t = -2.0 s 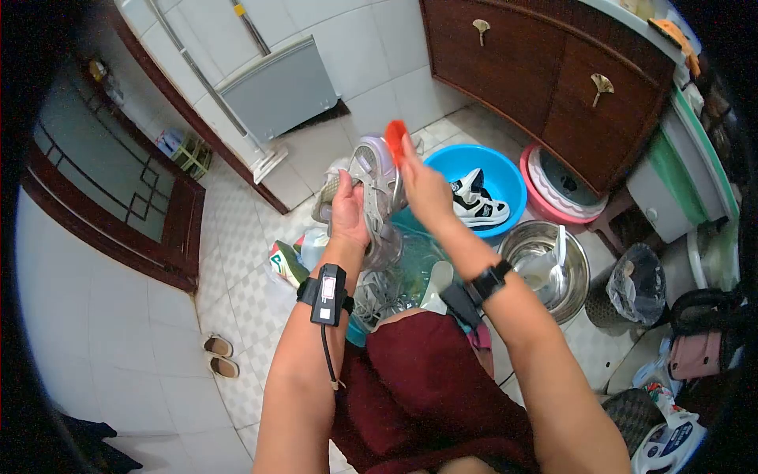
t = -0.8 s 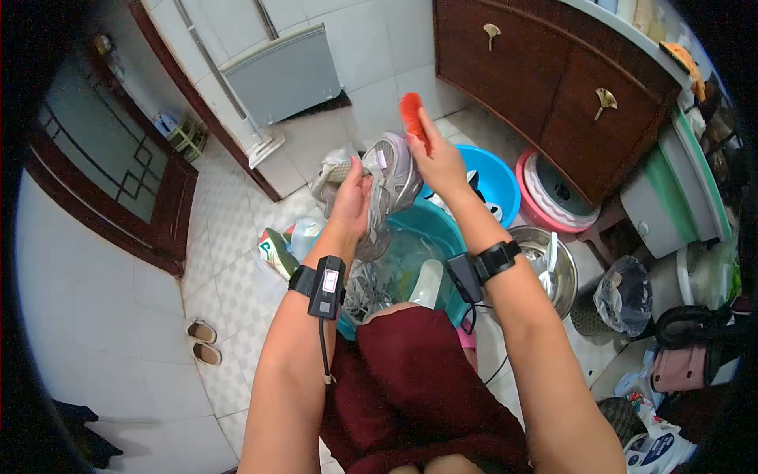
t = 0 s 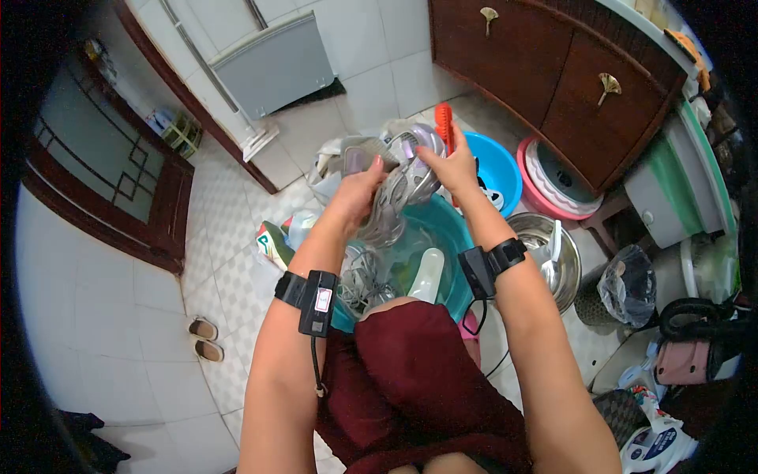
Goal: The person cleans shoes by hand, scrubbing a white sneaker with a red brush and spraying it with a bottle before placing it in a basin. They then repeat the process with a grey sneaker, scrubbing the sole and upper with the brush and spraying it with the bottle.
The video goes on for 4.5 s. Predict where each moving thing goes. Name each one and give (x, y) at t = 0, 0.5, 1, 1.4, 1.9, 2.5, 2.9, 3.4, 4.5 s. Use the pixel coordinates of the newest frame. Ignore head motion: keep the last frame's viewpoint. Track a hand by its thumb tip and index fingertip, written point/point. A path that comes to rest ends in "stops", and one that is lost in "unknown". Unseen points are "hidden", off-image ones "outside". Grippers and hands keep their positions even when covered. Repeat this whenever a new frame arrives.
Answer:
grey and lilac sneaker: (403, 180) (403, 163) (395, 156) (387, 153) (382, 157) (381, 140) (383, 142) (382, 145) (356, 132)
red scrub brush: (445, 130) (461, 125) (453, 105) (442, 110) (410, 109) (346, 179) (350, 169) (368, 160) (345, 187)
left hand: (376, 154)/(392, 178) (372, 162)/(361, 170) (331, 152)/(360, 159) (315, 148)/(361, 143) (339, 149)/(377, 144) (317, 150)/(349, 144) (303, 152)/(356, 142) (299, 154)/(362, 139) (287, 159)/(330, 143)
right hand: (419, 149)/(451, 121) (433, 137)/(470, 114) (421, 134)/(467, 96) (414, 141)/(444, 100) (403, 130)/(429, 93) (366, 192)/(360, 159) (363, 187)/(359, 156) (384, 178)/(377, 148) (360, 214)/(345, 182)

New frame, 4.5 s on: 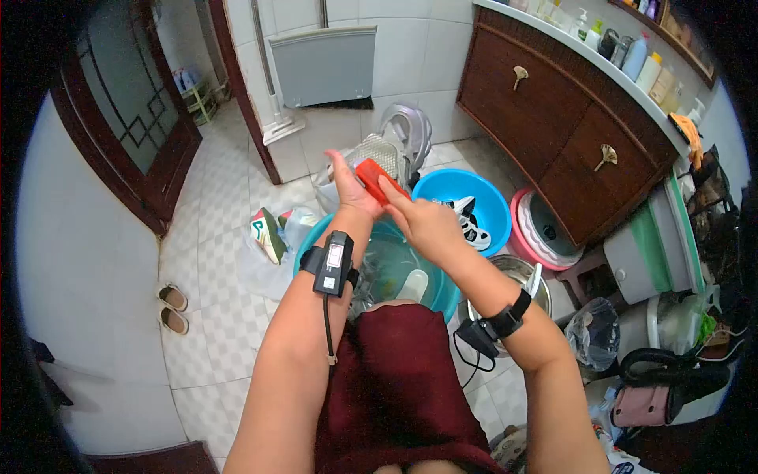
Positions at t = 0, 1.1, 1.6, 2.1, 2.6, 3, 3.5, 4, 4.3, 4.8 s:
grey and lilac sneaker: (397, 145) (414, 155) (426, 153) (429, 153) (412, 157) (420, 165) (427, 168) (417, 153) (401, 172) (397, 174)
red scrub brush: (383, 186) (390, 185) (421, 159) (389, 150) (380, 181) (391, 185) (398, 178) (395, 163) (414, 123) (397, 157)
left hand: (332, 149)/(371, 147) (344, 142)/(388, 151) (375, 140)/(404, 143) (365, 144)/(395, 143) (355, 148)/(383, 151) (369, 158)/(393, 160) (366, 156)/(397, 157) (335, 148)/(391, 142) (361, 143)/(390, 141) (368, 150)/(394, 147)
right hand: (389, 212)/(383, 182) (382, 199)/(397, 166) (403, 154)/(407, 166) (394, 165)/(396, 136) (387, 194)/(385, 164) (395, 206)/(396, 175) (402, 198)/(405, 170) (400, 180)/(404, 150) (410, 148)/(418, 120) (408, 177)/(408, 146)

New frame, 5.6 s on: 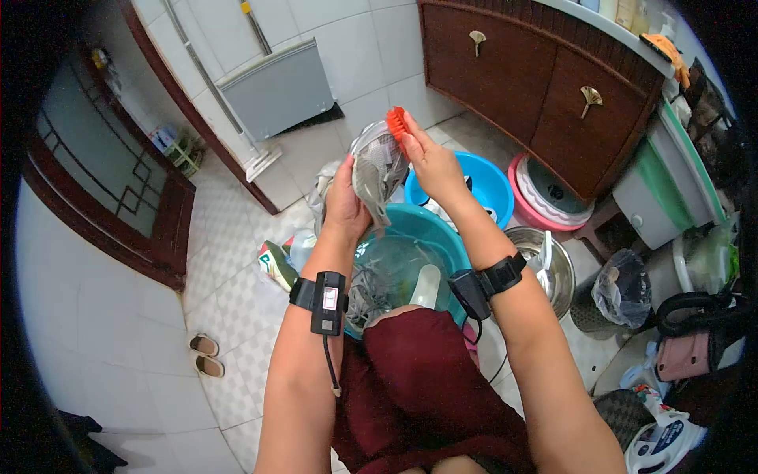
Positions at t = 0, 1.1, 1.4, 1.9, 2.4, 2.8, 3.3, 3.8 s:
grey and lilac sneaker: (377, 166) (348, 199) (346, 201) (348, 199) (348, 196) (352, 207) (374, 213) (383, 204)
red scrub brush: (399, 128) (383, 159) (369, 174) (377, 163) (418, 176) (437, 270) (409, 282) (409, 282)
left hand: (349, 152)/(375, 147) (401, 198)/(394, 186) (402, 203)/(393, 182) (399, 207)/(392, 194) (395, 203)/(393, 203) (386, 199)/(382, 199) (408, 212)/(403, 212) (424, 212)/(418, 214)
right hand: (406, 138)/(408, 115) (392, 175)/(383, 148) (387, 181)/(375, 155) (384, 184)/(374, 157) (423, 182)/(423, 165) (422, 271)/(425, 266) (473, 278)/(480, 286) (522, 252)/(529, 243)

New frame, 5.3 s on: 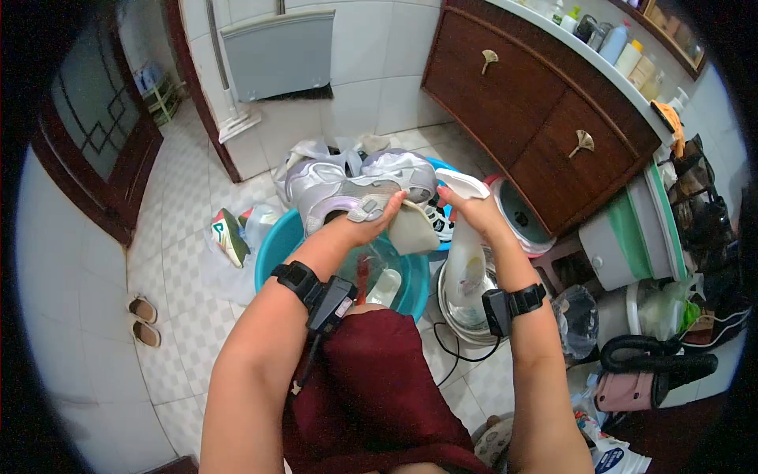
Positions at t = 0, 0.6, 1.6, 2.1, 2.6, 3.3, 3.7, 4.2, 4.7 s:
grey and lilac sneaker: (355, 187) (398, 186) (384, 177) (376, 179) (367, 176) (346, 172) (341, 164) (324, 158) (367, 185)
white spray bottle: (467, 243) (483, 240) (489, 246) (484, 239) (490, 254) (491, 278) (498, 306) (447, 272) (488, 249)
left hand: (404, 194)/(398, 201) (368, 161)/(398, 174) (346, 155)/(371, 165) (336, 151)/(365, 155) (304, 146)/(333, 141) (273, 142)/(296, 125) (253, 146)/(270, 122) (262, 134)/(290, 114) (352, 160)/(356, 162)
right hand: (439, 191)/(440, 189) (434, 184)/(435, 178) (382, 216)/(389, 205) (422, 197)/(427, 197) (423, 211)/(423, 205) (395, 220)/(399, 217) (417, 238)/(410, 221) (385, 210)/(384, 199) (412, 196)/(412, 186)

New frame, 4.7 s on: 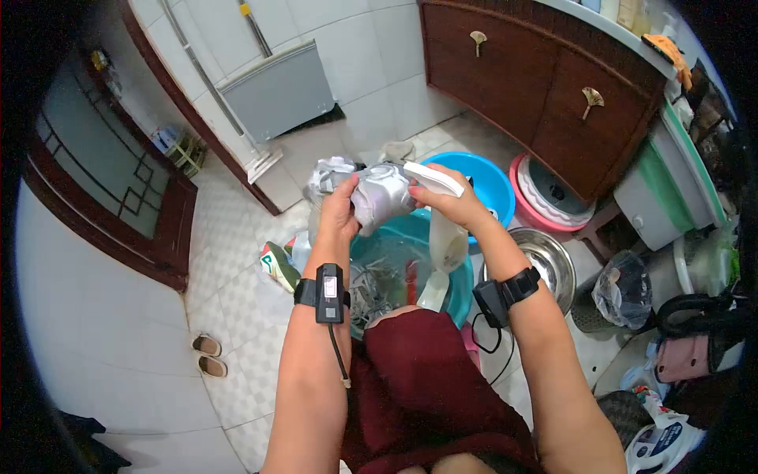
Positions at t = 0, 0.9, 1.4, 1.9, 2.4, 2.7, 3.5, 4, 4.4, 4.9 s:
grey and lilac sneaker: (373, 192) (351, 175) (368, 179) (387, 170) (390, 169) (386, 173) (381, 184) (378, 192) (381, 197) (382, 201)
white spray bottle: (447, 225) (454, 226) (446, 234) (424, 222) (429, 235) (436, 235) (461, 238) (519, 237) (530, 270) (527, 266)
left hand: (356, 173)/(363, 173) (361, 177)/(363, 175) (349, 170)/(356, 162) (364, 157)/(373, 155) (357, 159)/(370, 166) (353, 155)/(366, 162) (347, 166)/(365, 165) (349, 173)/(366, 173) (355, 176)/(371, 176) (358, 179)/(371, 180)
right hand: (411, 192)/(412, 184) (406, 179)/(409, 176) (401, 188)/(407, 183) (381, 185)/(387, 178) (377, 208)/(383, 200) (385, 210)/(394, 204) (417, 199)/(422, 196) (510, 204)/(516, 201) (531, 243)/(547, 236) (483, 238)/(485, 227)

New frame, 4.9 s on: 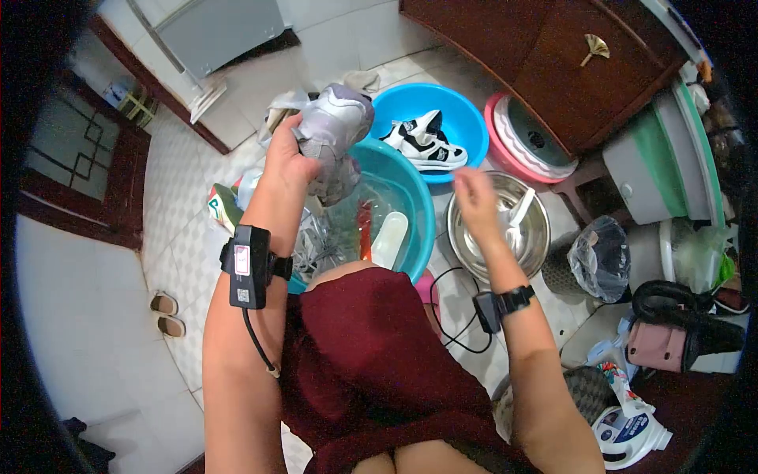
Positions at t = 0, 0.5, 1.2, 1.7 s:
grey and lilac sneaker: (332, 136) (314, 141) (330, 136) (314, 132)
red scrub brush: (365, 231) (363, 231) (372, 192) (324, 114)
left hand: (302, 110)/(319, 110) (282, 122)/(300, 128) (297, 114)/(315, 116) (288, 112)/(310, 102)
right hand: (455, 184)/(459, 171) (356, 230)/(368, 221) (382, 208)/(377, 190) (349, 146)/(341, 114)

